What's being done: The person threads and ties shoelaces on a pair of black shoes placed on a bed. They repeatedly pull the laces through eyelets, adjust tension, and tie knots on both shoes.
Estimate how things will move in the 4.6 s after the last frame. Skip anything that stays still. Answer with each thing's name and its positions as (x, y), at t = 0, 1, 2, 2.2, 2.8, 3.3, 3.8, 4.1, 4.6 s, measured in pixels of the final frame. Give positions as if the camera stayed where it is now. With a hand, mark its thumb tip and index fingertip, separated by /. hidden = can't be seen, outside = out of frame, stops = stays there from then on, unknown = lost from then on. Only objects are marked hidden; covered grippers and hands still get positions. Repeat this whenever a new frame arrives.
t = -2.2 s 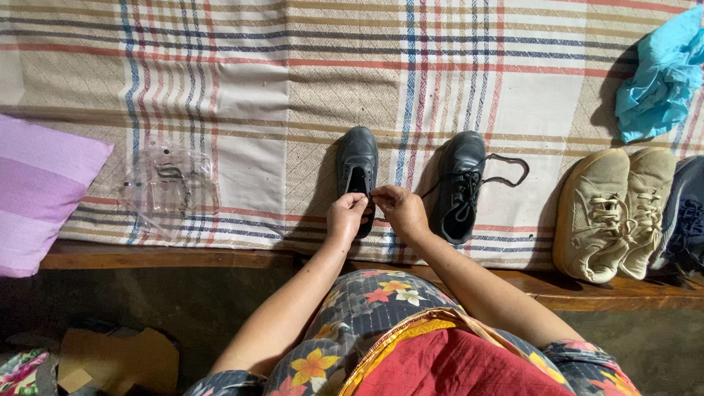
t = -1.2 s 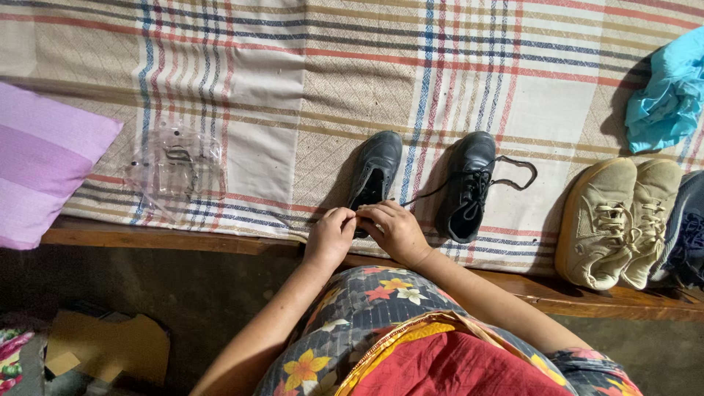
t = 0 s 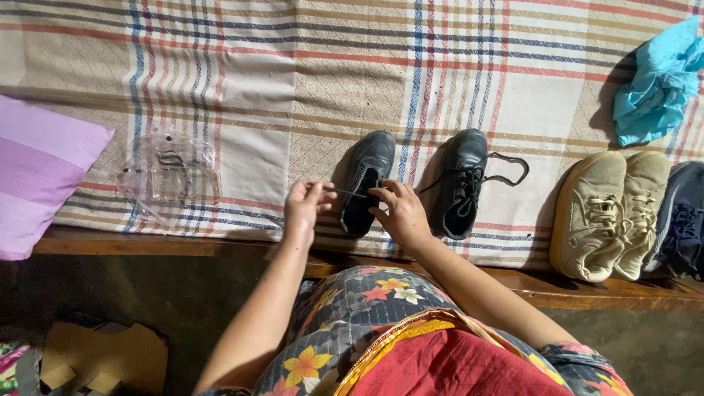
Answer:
black leather shoe: (366, 181) (369, 177) (369, 177) (369, 177) (369, 177) (382, 182) (379, 191) (368, 198) (368, 198)
black shoelace: (429, 185) (410, 186) (397, 186) (396, 185) (385, 192) (361, 203) (348, 207) (383, 213) (396, 210)
left hand: (317, 184)/(322, 184) (346, 210)/(347, 209) (328, 201)/(326, 198) (333, 213)/(325, 195) (326, 238)/(321, 229) (250, 223)/(246, 220) (270, 204)/(271, 196) (385, 259)/(394, 259) (403, 285)/(410, 278)
right hand: (373, 211)/(373, 190) (361, 218)/(355, 211) (365, 223)/(361, 222) (362, 226)/(358, 224) (363, 238)/(361, 220) (385, 237)/(382, 229) (390, 243)/(391, 235) (396, 228)/(383, 233) (400, 264)/(388, 241)

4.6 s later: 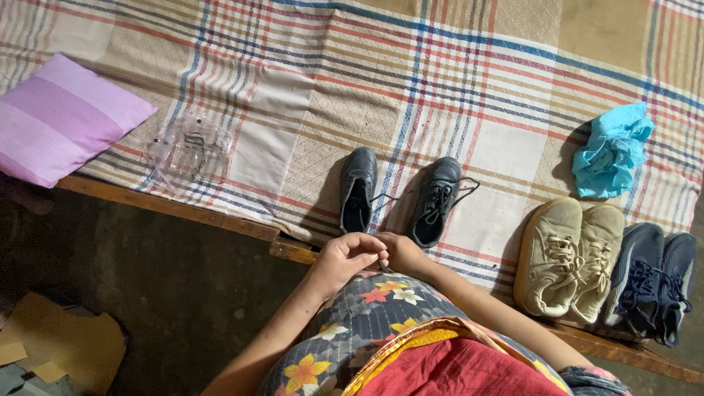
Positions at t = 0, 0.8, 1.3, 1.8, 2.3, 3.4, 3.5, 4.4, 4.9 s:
black leather shoe: (357, 191) (370, 188) (367, 190) (364, 188) (361, 185) (343, 168) (343, 168) (357, 182) (358, 181)
black shoelace: (380, 198) (339, 176) (315, 182) (296, 185) (292, 177) (381, 184) (379, 183) (386, 196) (386, 198)
left hand: (375, 252)/(382, 247) (245, 127)/(246, 113) (157, 129)/(149, 118) (89, 146)/(46, 132) (122, 141)/(90, 125) (371, 195)/(373, 185) (366, 195)/(365, 177) (357, 213)/(347, 204) (356, 212)/(347, 202)
right hand: (376, 259)/(369, 236) (380, 212)/(387, 204) (382, 210)/(389, 204) (378, 208)/(388, 205) (362, 223)/(368, 194) (379, 210)/(371, 204) (380, 209)/(372, 205) (361, 200)/(365, 199) (360, 200)/(363, 198)

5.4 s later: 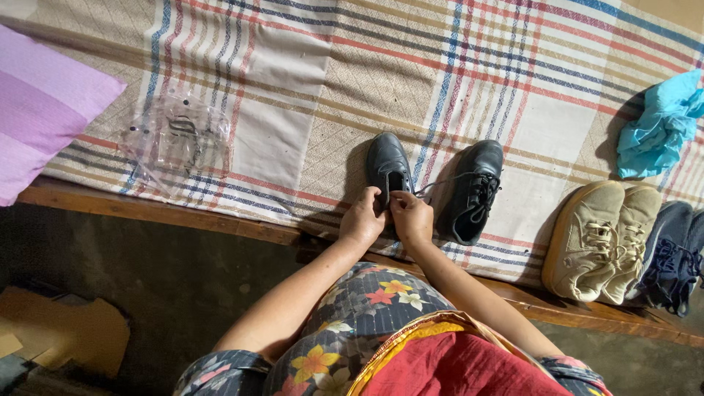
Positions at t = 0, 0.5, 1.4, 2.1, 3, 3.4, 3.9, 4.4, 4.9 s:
black leather shoe: (389, 178) (390, 181) (384, 186) (384, 185) (393, 179) (396, 184) (418, 193) (527, 272) (624, 357)
black shoelace: (419, 194) (419, 195) (364, 189) (366, 185) (318, 157) (333, 159) (333, 159) (333, 159) (526, 219)
left hand: (387, 212)/(377, 192) (385, 214)/(378, 193) (325, 175)/(326, 175) (358, 188)/(353, 161) (192, 135)/(197, 137) (383, 206)/(364, 189) (388, 209)/(378, 193) (470, 277)/(448, 245) outside/(619, 391)
right hand: (392, 200)/(393, 193) (392, 199)/(395, 196) (405, 226)/(408, 215) (395, 223)/(399, 217) (399, 217)/(401, 209) (403, 211)/(416, 199) (414, 224)/(435, 187) (503, 311)/(562, 236) (553, 367)/(628, 308)

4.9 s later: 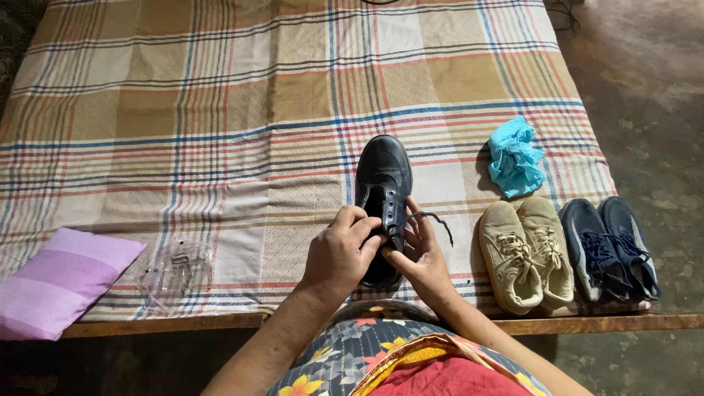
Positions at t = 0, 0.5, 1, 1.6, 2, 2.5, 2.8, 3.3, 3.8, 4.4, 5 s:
black leather shoe: (383, 207) (376, 232) (382, 227) (387, 224) (395, 215) (424, 204) (441, 201) (435, 200) (419, 193) (383, 202) (392, 204)
black shoelace: (416, 217) (400, 229) (388, 235) (369, 231) (355, 225) (297, 211) (300, 212) (373, 229) (373, 229) (343, 227) (352, 161)
left hand: (383, 237)/(378, 220) (389, 261)/(385, 253) (372, 264)/(374, 246) (353, 249)/(353, 241) (277, 221)/(278, 219) (79, 204)/(87, 197) (59, 231)/(59, 225) (248, 207)/(253, 206) (298, 240)/(299, 240) (307, 231)/(308, 240) (345, 173)/(347, 170)
right hand: (387, 253)/(409, 198) (403, 260)/(403, 228) (412, 249)/(415, 222) (415, 251)/(419, 217) (419, 257)/(428, 213) (440, 240)/(453, 205) (454, 231)/(470, 203) (447, 231)/(463, 202) (443, 233)/(456, 196) (406, 236)/(411, 202) (409, 237)/(417, 204)

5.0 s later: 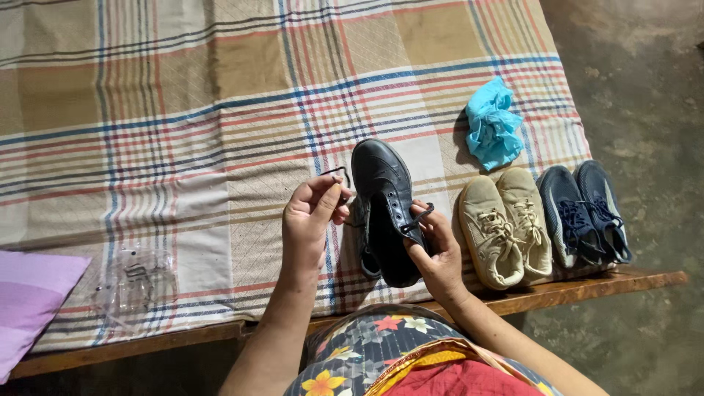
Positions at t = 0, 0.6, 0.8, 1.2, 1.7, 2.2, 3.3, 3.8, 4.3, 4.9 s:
black leather shoe: (388, 211) (395, 219) (398, 221) (391, 225) (383, 228) (375, 237) (376, 233) (378, 239) (381, 238) (411, 220)
black shoelace: (350, 196) (418, 250) (420, 251) (413, 250) (409, 252) (401, 264) (385, 238) (383, 235) (374, 226) (392, 206)
left hand: (335, 189)/(336, 184) (388, 229)/(388, 221) (384, 229)/(384, 223) (386, 231)/(386, 222) (376, 224)/(370, 212) (378, 218)/(376, 216) (369, 227)/(368, 214) (375, 206)/(371, 204) (363, 201)/(361, 196) (359, 234)/(363, 236)
right hand: (410, 246)/(416, 210) (415, 256)/(428, 218) (415, 261)/(425, 225) (411, 265)/(413, 235) (406, 263)/(404, 235) (400, 267)/(395, 240) (406, 254)/(403, 232) (404, 258)/(399, 236) (410, 257)/(405, 230) (450, 255)/(450, 218)

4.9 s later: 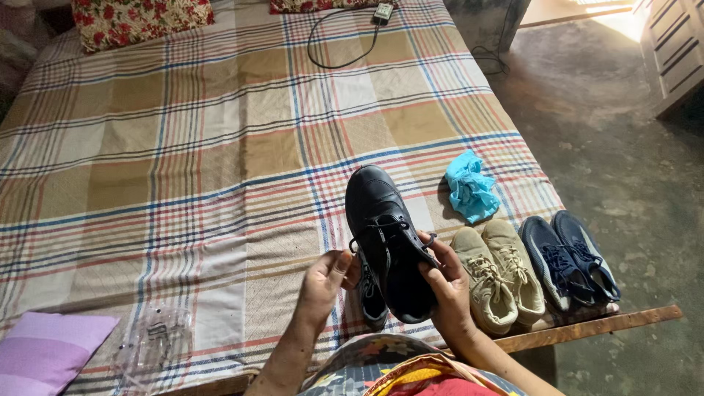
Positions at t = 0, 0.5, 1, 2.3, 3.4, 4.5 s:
black leather shoe: (391, 241) (380, 242) (352, 270) (417, 256) (406, 254) (398, 250)
black shoelace: (376, 227) (376, 227) (376, 227) (304, 244) (387, 257) (361, 242)
left hand: (349, 256)/(354, 262) (362, 266)/(379, 243) (325, 269)/(353, 258) (162, 222)/(173, 217) (370, 248)/(374, 239) (361, 244)/(367, 241)
right hand: (425, 269)/(424, 238) (424, 270)/(419, 236) (423, 251)/(414, 241) (453, 246)/(442, 240) (435, 248)/(429, 238) (414, 258)/(405, 248)

